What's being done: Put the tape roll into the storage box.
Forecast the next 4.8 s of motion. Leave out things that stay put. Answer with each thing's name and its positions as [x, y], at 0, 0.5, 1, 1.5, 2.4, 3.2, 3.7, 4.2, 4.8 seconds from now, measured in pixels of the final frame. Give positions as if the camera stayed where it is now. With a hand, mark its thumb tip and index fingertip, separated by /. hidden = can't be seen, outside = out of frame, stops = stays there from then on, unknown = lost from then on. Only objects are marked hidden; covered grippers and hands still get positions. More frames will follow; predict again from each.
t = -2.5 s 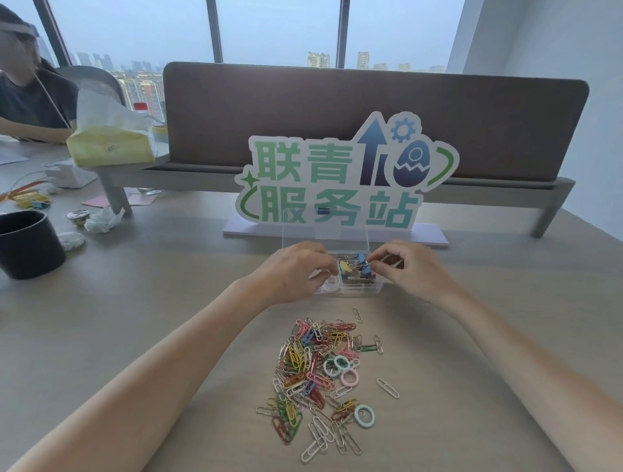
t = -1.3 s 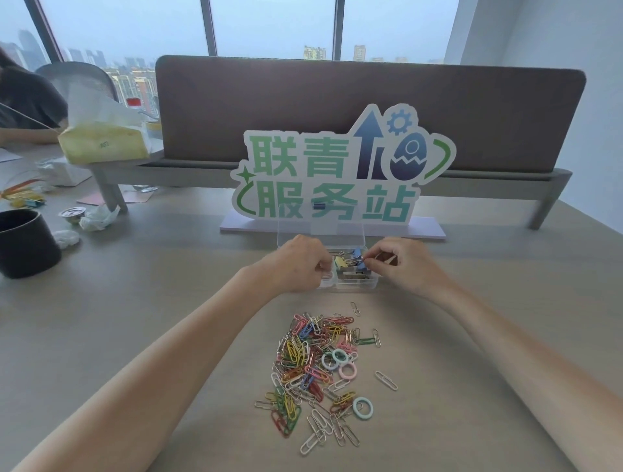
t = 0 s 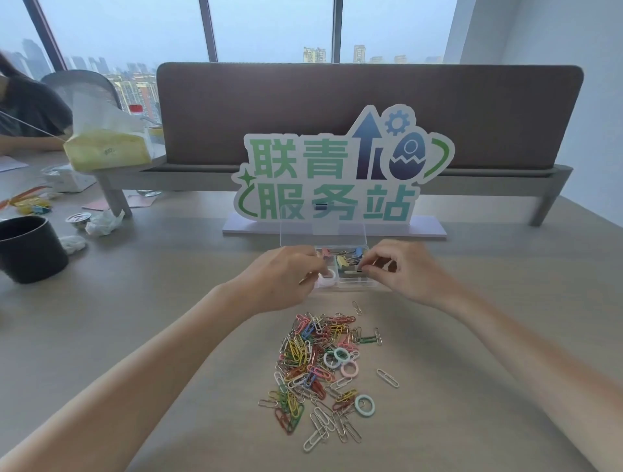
left hand: [316, 270]/[330, 272] [331, 364]/[345, 353] [333, 361]/[336, 358] [324, 357]/[330, 357] [302, 278]/[301, 279] [305, 258]/[302, 258] [321, 260]/[321, 260] [326, 258]/[330, 257] [315, 259]/[322, 265]
right hand: [364, 271]/[361, 270] [366, 423]/[360, 400] [372, 410]/[378, 410] [352, 379]/[356, 381] [355, 282]/[356, 282] [328, 261]/[330, 257] [353, 236]/[348, 225] [368, 245]/[364, 236] [355, 300]/[346, 300]

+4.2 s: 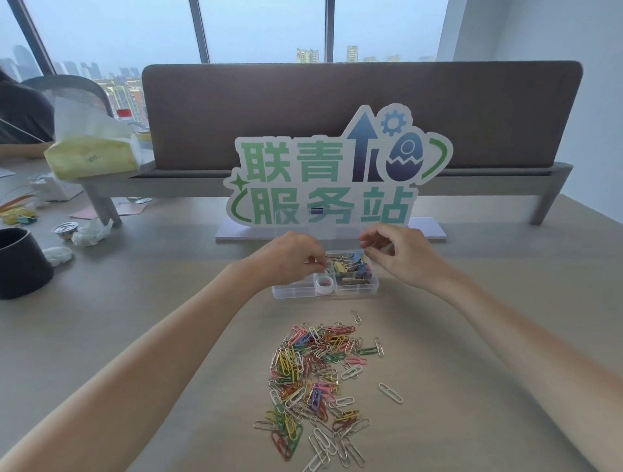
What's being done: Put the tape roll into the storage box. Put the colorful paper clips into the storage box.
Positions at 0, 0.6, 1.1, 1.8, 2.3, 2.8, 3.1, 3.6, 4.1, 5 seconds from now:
bunch of mixed-color paper clips: hidden hidden hidden [289, 398] [296, 389] [300, 376] [295, 367] [284, 342] [247, 282] [227, 271]
bunch of reddish paper clips: hidden hidden hidden [348, 382] [347, 387] [342, 377] [348, 372] [361, 350] [319, 269] [293, 283]
left hand: [323, 265]/[327, 264] [311, 267]/[319, 273] [299, 339]/[321, 319] outside/[326, 337] [324, 438]/[316, 357] [310, 379]/[314, 369] [306, 369]/[316, 359] [305, 353]/[310, 347] [266, 279]/[264, 280] [247, 266]/[244, 265]
right hand: [366, 250]/[361, 241] [354, 310]/[345, 309] [353, 319]/[332, 319] [362, 468]/[347, 378] [330, 462]/[323, 354] [331, 394]/[323, 371] [338, 390]/[328, 372] [352, 375]/[338, 358] [319, 286]/[318, 280] [295, 280]/[290, 272]

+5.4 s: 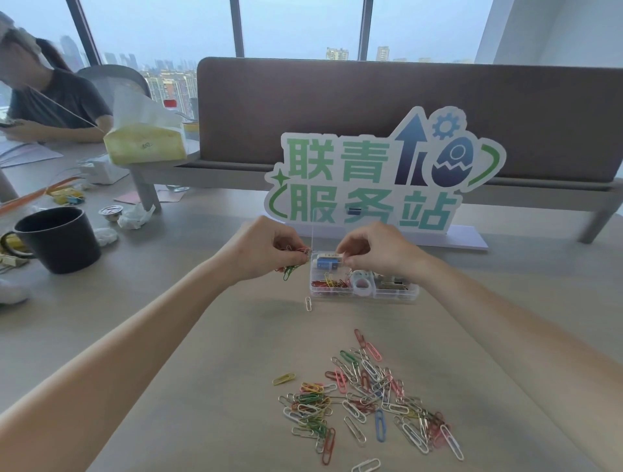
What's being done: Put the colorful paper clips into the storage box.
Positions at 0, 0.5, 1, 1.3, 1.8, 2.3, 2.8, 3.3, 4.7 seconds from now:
bunch of mixed-color paper clips: [290, 261] [300, 254] [293, 254] [292, 254] [292, 255] [306, 252] [319, 264] [326, 284] [326, 284]
left hand: [307, 258]/[303, 257] [312, 251]/[308, 251] [308, 251]/[304, 250] [306, 251]/[301, 250] [307, 251]/[304, 250] [318, 248]/[318, 246] [327, 258]/[328, 255] [331, 264]/[337, 260] [332, 366]/[358, 370]
right hand: [346, 263]/[339, 253] [335, 278]/[329, 257] [333, 279]/[329, 258] [330, 277]/[321, 264] [327, 280]/[327, 277] [341, 281]/[333, 267] [360, 264]/[365, 263] [376, 266]/[376, 265] [397, 368]/[370, 371]

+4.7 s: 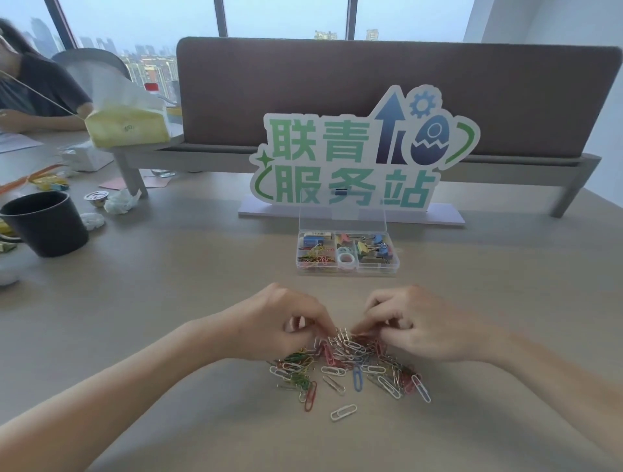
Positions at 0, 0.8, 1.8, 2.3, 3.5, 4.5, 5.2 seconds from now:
bunch of metal and colored paper clips: hidden [325, 343] [310, 368] [309, 324] [282, 249] [314, 245] [316, 254]
bunch of metal and colored paper clips: hidden [369, 347] [357, 364] [371, 337] [317, 223] hidden hidden
left hand: [314, 329]/[338, 330] [316, 351]/[328, 319] [316, 376]/[326, 363] [313, 336]/[318, 326] [283, 258]/[284, 256] [313, 250]/[314, 244] [314, 240]/[319, 233]
right hand: [374, 329]/[349, 332] [372, 361]/[366, 331] [368, 362]/[354, 355] [375, 346]/[369, 342] [314, 228]/[313, 225] [342, 226]/[336, 222] [344, 239]/[338, 233]

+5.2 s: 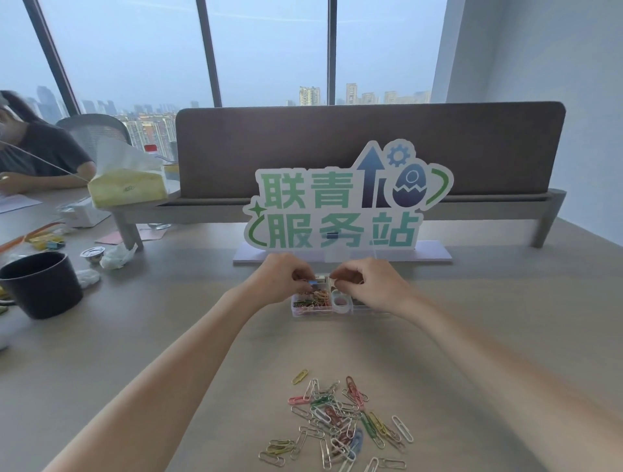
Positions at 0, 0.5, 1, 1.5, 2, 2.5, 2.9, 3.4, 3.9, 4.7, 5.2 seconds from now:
small bunch of mixed paper clips: hidden hidden hidden hidden hidden [307, 453] [301, 454] [299, 459] [315, 464] [309, 430] [296, 294]
small bunch of mixed paper clips: hidden hidden hidden hidden hidden [383, 436] [358, 428] [359, 439] [372, 457] [376, 410] [330, 279]
left hand: [308, 285]/[312, 278] [292, 273]/[304, 272] [289, 290]/[301, 293] [289, 291]/[295, 289] [296, 371]/[318, 370] [300, 470]/[321, 397] outside/[315, 417] outside/[329, 416] outside/[343, 431] [309, 421]/[322, 417] [298, 296]/[301, 297]
right hand: [337, 283]/[331, 277] [325, 291]/[317, 265] [316, 295]/[306, 262] [337, 287]/[313, 273] [369, 365]/[344, 370] [388, 464]/[380, 415] [359, 435]/[346, 411] [376, 420]/[330, 424] outside/[332, 443] [367, 423]/[363, 424] [329, 284]/[327, 283]

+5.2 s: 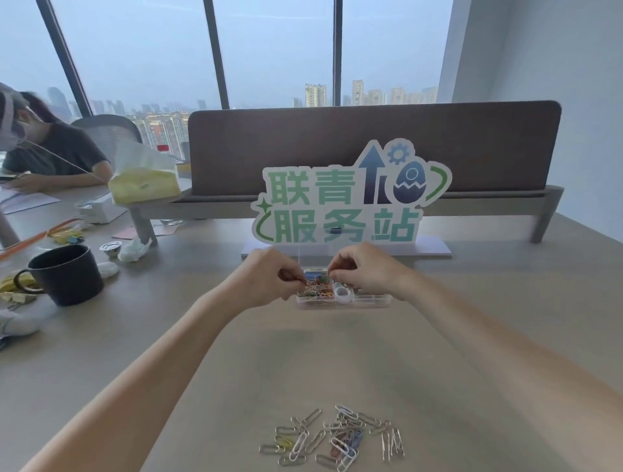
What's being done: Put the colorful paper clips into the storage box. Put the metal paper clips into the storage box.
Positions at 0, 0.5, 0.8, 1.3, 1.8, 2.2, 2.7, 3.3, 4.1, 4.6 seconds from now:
small bunch of mixed paper clips: [301, 283] [307, 282] [308, 282] [314, 289] stops
small bunch of mixed paper clips: [332, 271] [315, 272] [319, 272] hidden hidden hidden hidden hidden hidden hidden
bunch of metal paper clips: [292, 441] [292, 441] [292, 441] [292, 441] [292, 441] [292, 441] [292, 441] [292, 441] [315, 442] [308, 448]
left hand: [303, 285]/[305, 287] [306, 283]/[311, 281] [310, 287]/[313, 280] [294, 282]/[312, 277] [301, 286]/[302, 282] [302, 286]/[308, 289] [299, 294]/[318, 288] [299, 410]/[317, 383] [302, 450]/[317, 434] outside/[343, 424]
right hand: [331, 275]/[330, 274] [312, 270]/[313, 271] [315, 260]/[315, 271] [325, 277]/[322, 264] [325, 281]/[322, 268] [328, 276]/[316, 277] [321, 280]/[317, 265] [374, 382]/[353, 365] [358, 463]/[346, 428] [367, 450]/[361, 432]

